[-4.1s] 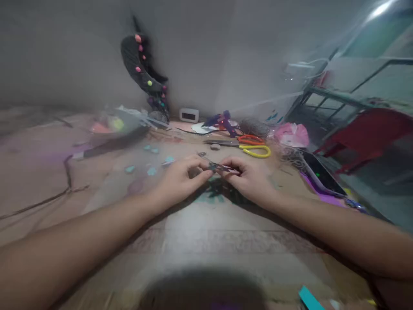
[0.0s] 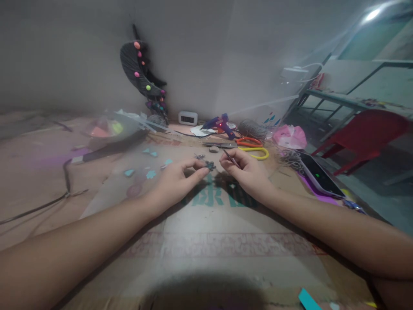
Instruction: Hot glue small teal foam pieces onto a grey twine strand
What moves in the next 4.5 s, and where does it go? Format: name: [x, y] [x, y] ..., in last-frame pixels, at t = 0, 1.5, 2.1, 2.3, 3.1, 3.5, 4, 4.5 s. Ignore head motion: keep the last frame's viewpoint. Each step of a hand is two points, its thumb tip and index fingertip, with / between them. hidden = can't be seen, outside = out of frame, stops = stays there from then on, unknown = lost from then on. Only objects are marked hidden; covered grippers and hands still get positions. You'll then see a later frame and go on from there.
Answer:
teal foam flower: [210, 166] [208, 173] [210, 176] [209, 173] [197, 155] [202, 160] stops
small pink-handled snips: [232, 158] [238, 152] [230, 157] stops
blue hot glue gun: [219, 124] [219, 124] [219, 124] [219, 124] [219, 124] [219, 124] [222, 118] [256, 138]
left hand: [207, 170]/[205, 175] [207, 173]/[215, 167] [198, 175]/[220, 167] [202, 169]/[212, 154] [201, 153]/[193, 161] [202, 159]/[198, 166] stops
right hand: [220, 162]/[222, 163] [227, 156]/[224, 148] [211, 171]/[212, 178] [210, 172]/[213, 176] [236, 140]/[233, 139] [228, 133]/[231, 125] [221, 129]/[225, 129] [243, 149]/[240, 149]

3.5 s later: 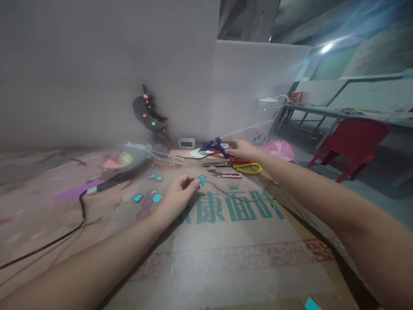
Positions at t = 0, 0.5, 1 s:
blue hot glue gun: [214, 146] [215, 141] [240, 159]
right hand: [223, 153]/[225, 146] [217, 150]/[220, 150] [236, 167]/[234, 167]

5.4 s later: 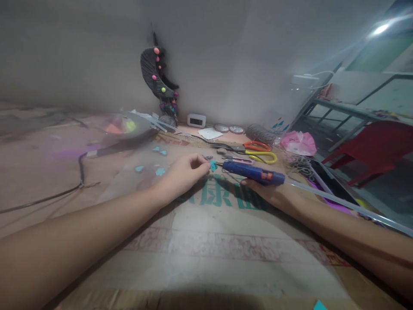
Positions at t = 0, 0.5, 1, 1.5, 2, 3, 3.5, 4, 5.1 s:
teal foam flower: [214, 165] [214, 167] [214, 166] [214, 165] [214, 164] [199, 144] [206, 152] [210, 157] [216, 168]
blue hot glue gun: hidden hidden [253, 176] [253, 176] [269, 167] [228, 127] stops
short grey twine strand: hidden hidden hidden hidden hidden hidden hidden [228, 164] [219, 175]
left hand: [211, 165]/[205, 172] [211, 166]/[206, 173] [211, 166]/[207, 173] [212, 165]/[207, 172] [211, 164]/[207, 171] [198, 146]/[196, 155] [203, 152]/[201, 160] [207, 156]/[204, 163] [213, 168]/[209, 174]

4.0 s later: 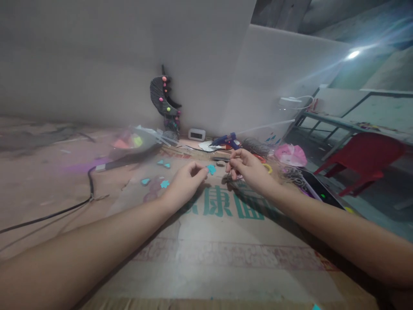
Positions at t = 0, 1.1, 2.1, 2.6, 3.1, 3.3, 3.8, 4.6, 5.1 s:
teal foam flower: [211, 170] [217, 180] stops
short grey twine strand: [227, 176] [220, 186] [220, 185] [219, 185] [219, 185] [219, 185] [221, 184] [219, 178] [220, 179]
left hand: [208, 169]/[206, 175] [214, 180]/[210, 186] [218, 185]/[217, 188] [218, 187]/[218, 185] [219, 185]/[216, 188] [217, 185]/[215, 189] [215, 185]/[213, 190] [219, 184]/[215, 189] [220, 187]/[217, 192]
right hand: [228, 160]/[229, 159] [223, 184]/[220, 188] [221, 184]/[222, 189] [221, 183]/[220, 188] [220, 184]/[220, 189] [220, 184]/[219, 189] [225, 180]/[224, 182] [223, 182]/[224, 185] [222, 183]/[221, 184]

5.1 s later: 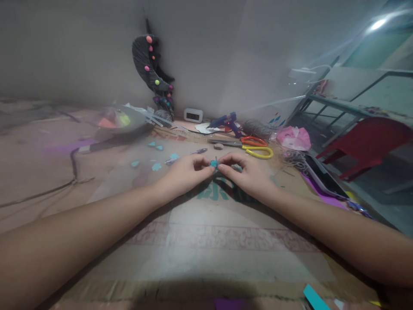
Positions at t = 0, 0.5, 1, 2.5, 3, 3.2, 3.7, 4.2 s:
teal foam flower: [214, 164] [215, 165] [223, 165] [219, 167] stops
left hand: [216, 170]/[213, 175] [217, 172]/[215, 177] [209, 162]/[214, 156] [217, 165]/[213, 177] [216, 167]/[211, 183] [216, 166]/[210, 182] [214, 160]/[209, 179] [217, 167]/[213, 176]
right hand: [219, 166]/[217, 167] [220, 165]/[220, 168] [226, 160]/[227, 165] [225, 163]/[224, 167] [224, 163]/[223, 167] stops

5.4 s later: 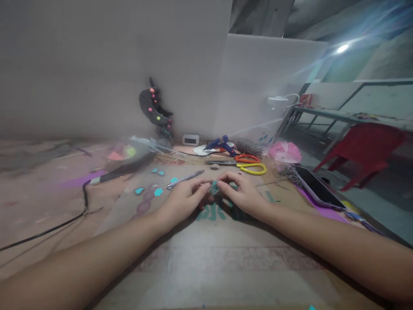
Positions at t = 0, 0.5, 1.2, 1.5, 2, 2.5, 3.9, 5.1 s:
left hand: [213, 185]/[216, 188] [212, 187]/[210, 193] [205, 184]/[207, 181] [206, 186]/[207, 185] [205, 182]/[207, 184] [207, 184]/[205, 187] [205, 181]/[204, 186] [210, 184]/[207, 190]
right hand: [218, 183]/[219, 188] [217, 185]/[218, 191] [218, 181]/[218, 187] [218, 181]/[218, 188] [217, 182]/[218, 188] [217, 182]/[218, 188] [214, 191]/[207, 174] [213, 189]/[213, 189]

